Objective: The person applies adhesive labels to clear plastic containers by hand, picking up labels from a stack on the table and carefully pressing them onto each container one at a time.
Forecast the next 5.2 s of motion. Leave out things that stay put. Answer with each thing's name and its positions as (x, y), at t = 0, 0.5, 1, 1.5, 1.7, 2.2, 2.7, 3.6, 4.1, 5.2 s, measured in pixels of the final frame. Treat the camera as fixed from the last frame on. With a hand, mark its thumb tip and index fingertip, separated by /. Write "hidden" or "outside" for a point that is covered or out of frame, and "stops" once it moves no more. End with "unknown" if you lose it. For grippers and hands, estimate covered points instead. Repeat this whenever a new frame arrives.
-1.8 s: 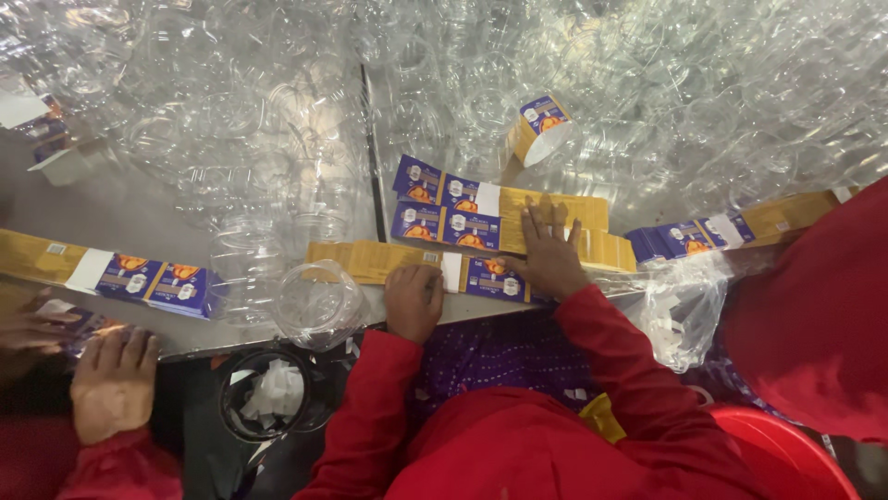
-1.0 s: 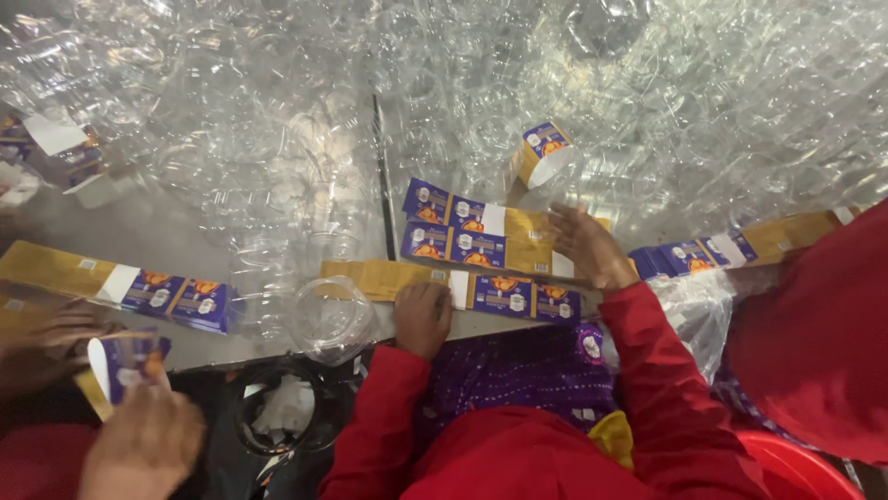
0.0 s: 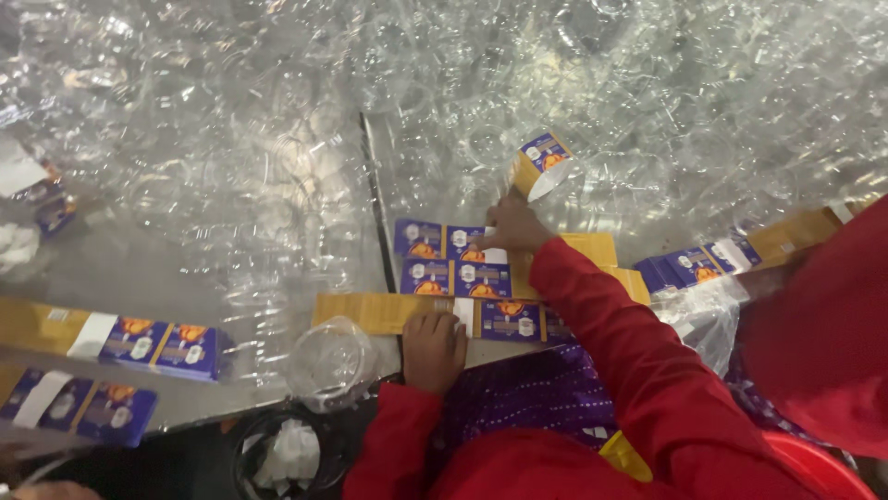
banded bundle of purple and gold labels: (502, 246) (501, 233) (753, 222) (850, 248) (816, 225) (802, 214) (816, 209) (762, 207) (697, 233) (697, 233)
bundle of purple and gold labels: (451, 314) (451, 314) (451, 314) (451, 314) (451, 314) (451, 314) (451, 314) (440, 312) (434, 316) (424, 316)
left hand: (462, 328)/(456, 322) (465, 320)/(456, 307) (443, 318)/(438, 310) (423, 327)/(422, 317) (422, 326)/(420, 319) (430, 321)/(428, 315) (445, 311)/(442, 307) (485, 338)/(471, 305) (453, 328)/(423, 299) (434, 327)/(443, 336)
right hand: (478, 249)/(492, 223) (478, 246)/(481, 227) (702, 248)/(690, 215) (871, 241)/(856, 223) (839, 217)/(827, 206) (753, 232)/(777, 224) (702, 248)/(773, 232) (656, 236)/(696, 196) (545, 342)/(534, 302) (451, 344)/(451, 302)

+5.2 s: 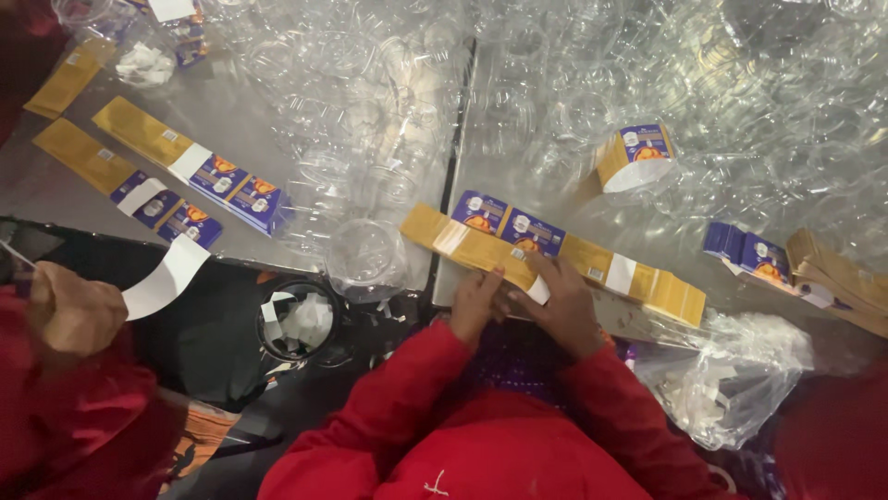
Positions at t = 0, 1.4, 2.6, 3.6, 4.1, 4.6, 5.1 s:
bundle of purple and gold labels: (497, 258) (547, 254) (509, 255) (514, 260) (290, 123) (175, 51) (106, 46)
left hand: (500, 274)/(504, 286) (553, 238)/(568, 225) (515, 247)/(531, 239) (521, 263)/(540, 254) (191, 65)/(194, 37) (102, 5)/outside outside
right hand: (514, 295)/(531, 256) (609, 348)/(647, 307) (554, 317)/(581, 262) (559, 318)/(555, 290) (523, 296)/(524, 265) (520, 276)/(534, 244) (521, 276)/(533, 248)

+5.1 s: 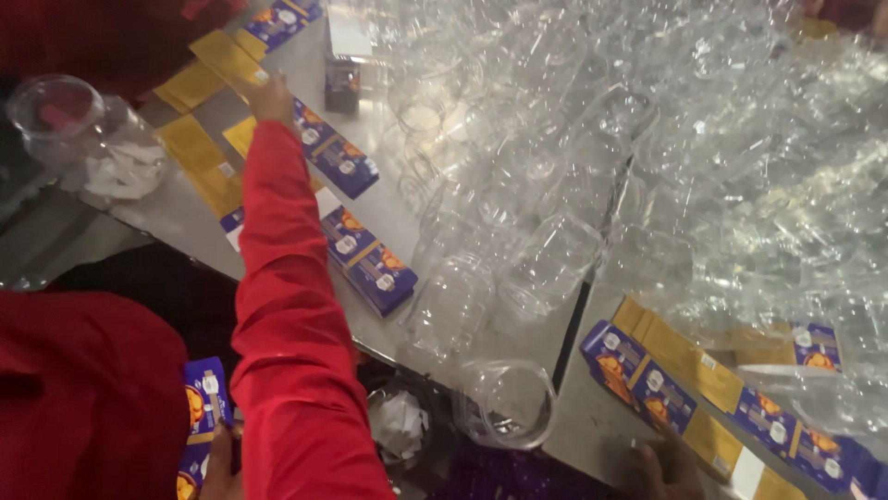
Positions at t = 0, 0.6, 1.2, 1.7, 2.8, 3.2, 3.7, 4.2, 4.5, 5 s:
bundle of purple and gold labels: (284, 111) (330, 151) (330, 151) (330, 151) hidden hidden hidden hidden hidden hidden
banded bundle of purple and gold labels: (708, 442) (708, 442) (694, 429) (679, 434) (667, 431) (659, 430) (647, 426) stops
loose stack of purple and gold labels: (728, 393) (728, 393) (728, 393) (728, 393) (728, 393) (728, 393) (726, 397) (715, 401) (715, 400) (698, 432)
left hand: (276, 35)/(199, 36) (521, 251)/(532, 226) outside/(705, 468) outside (629, 431)/(635, 391) (643, 457)/(657, 409) (674, 477)/(674, 428) (670, 462)/(673, 422) (675, 453)/(688, 421) (667, 410)/(671, 398)
right hand: (641, 443)/(659, 413) (642, 459)/(648, 440) (706, 471)/(729, 429) (719, 475)/(692, 432) outside (764, 493)/(810, 473) (716, 403)/(734, 377) (698, 412)/(713, 380) (704, 406)/(710, 380) (799, 491)/(798, 474)

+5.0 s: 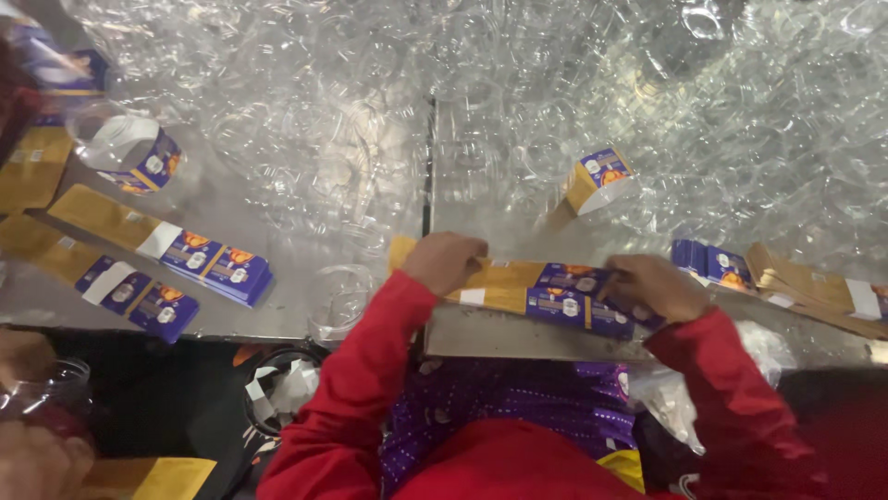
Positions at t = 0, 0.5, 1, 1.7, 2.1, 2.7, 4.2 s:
loose stack of purple and gold labels: (524, 276) (510, 281) (502, 280) stops
labelled clear plastic jar: (598, 181) (598, 181) (598, 170) (803, 409) hidden hidden hidden
purple and gold adhesive label: hidden hidden hidden (526, 216) (614, 299) (564, 387) (570, 380)
left hand: (479, 265)/(482, 254) (491, 264)/(490, 254) (555, 318)/(566, 307) (513, 233)/(523, 232) (587, 306)/(589, 302) (570, 378)/(567, 363) (572, 379)/(567, 365)
right hand: (607, 288)/(608, 276) (590, 290)/(590, 264) (582, 198)/(621, 149) (832, 454)/(868, 419) (711, 481)/(721, 454) (591, 355)/(592, 334) (592, 360)/(593, 352)

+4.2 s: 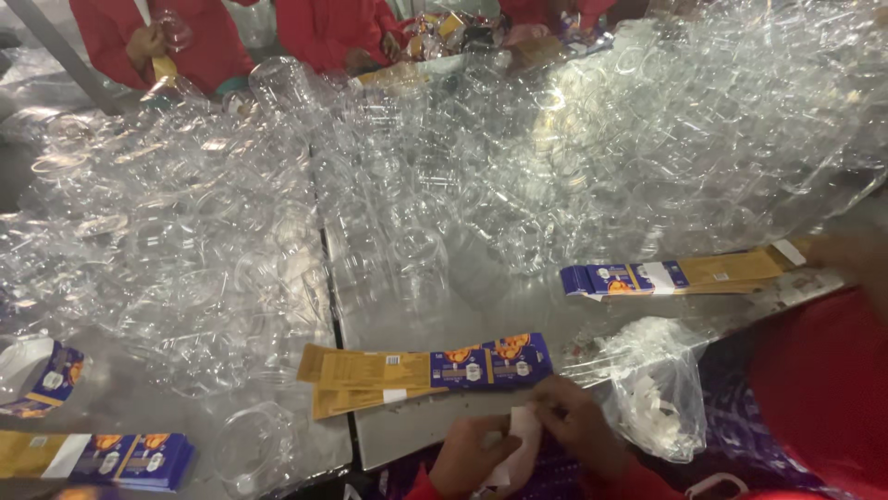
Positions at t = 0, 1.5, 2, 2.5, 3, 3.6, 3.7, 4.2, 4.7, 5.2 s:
purple and gold adhesive label: (519, 444) (627, 482) (660, 424) (639, 442) (530, 492) (515, 459) (510, 453) (479, 410) (510, 444) hidden
clear plastic jar: hidden (408, 259) (411, 273) (474, 457) (485, 462) (495, 453) (488, 462) (454, 379) (485, 432) hidden
left hand: (517, 442)/(510, 430) (581, 447)/(606, 422) (433, 287)/(415, 282) (482, 431)/(469, 422) (480, 499)/(465, 493) (472, 453)/(464, 407) (477, 442)/(470, 424) (449, 413)/(435, 401) (482, 436)/(475, 432) (526, 420)/(521, 405)
right hand: (532, 415)/(531, 407) (600, 425)/(585, 424) (664, 402)/(667, 396) (631, 417)/(628, 412) (544, 480)/(557, 482) (528, 459)/(521, 423) (531, 475)/(516, 412) (539, 457)/(527, 434) (533, 412)/(540, 411) (641, 476)/(625, 406)

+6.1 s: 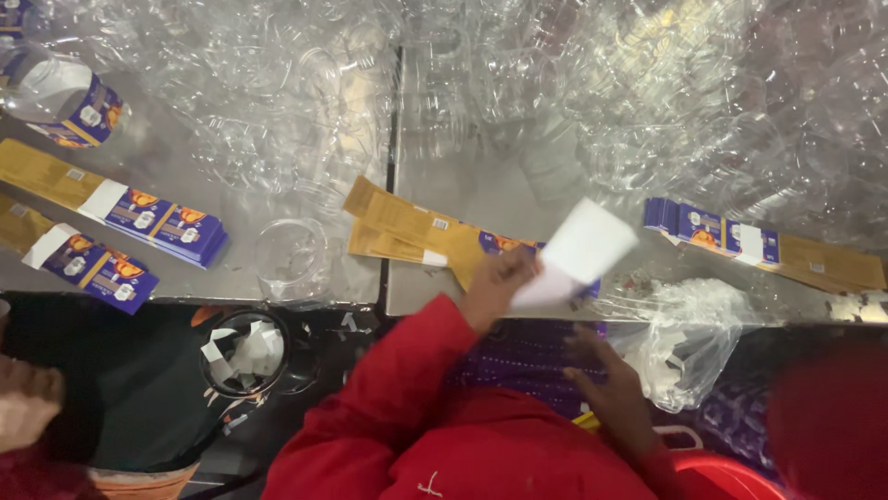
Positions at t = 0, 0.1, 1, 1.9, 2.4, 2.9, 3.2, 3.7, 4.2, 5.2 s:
purple and gold adhesive label: (555, 264) (567, 327) (530, 360) (494, 314) (546, 385) (540, 363) (523, 338) (561, 350) (591, 360) (667, 344)
left hand: (538, 269)/(537, 276) (553, 332)/(552, 329) (543, 351)/(547, 332) (452, 265)/(449, 244) (554, 380)/(550, 365) (526, 353)/(544, 335) (512, 334)/(525, 310) (609, 404)/(635, 392) (299, 330)/(291, 321) (359, 231)/(323, 182)
right hand: (571, 374)/(579, 336) (585, 363)/(584, 339) (568, 345)/(572, 328) (543, 394)/(550, 399) (568, 356)/(568, 353) (579, 349)/(576, 344) (704, 347)/(710, 346) (598, 335)/(593, 331) (592, 336)/(588, 331) (704, 311)/(705, 297)

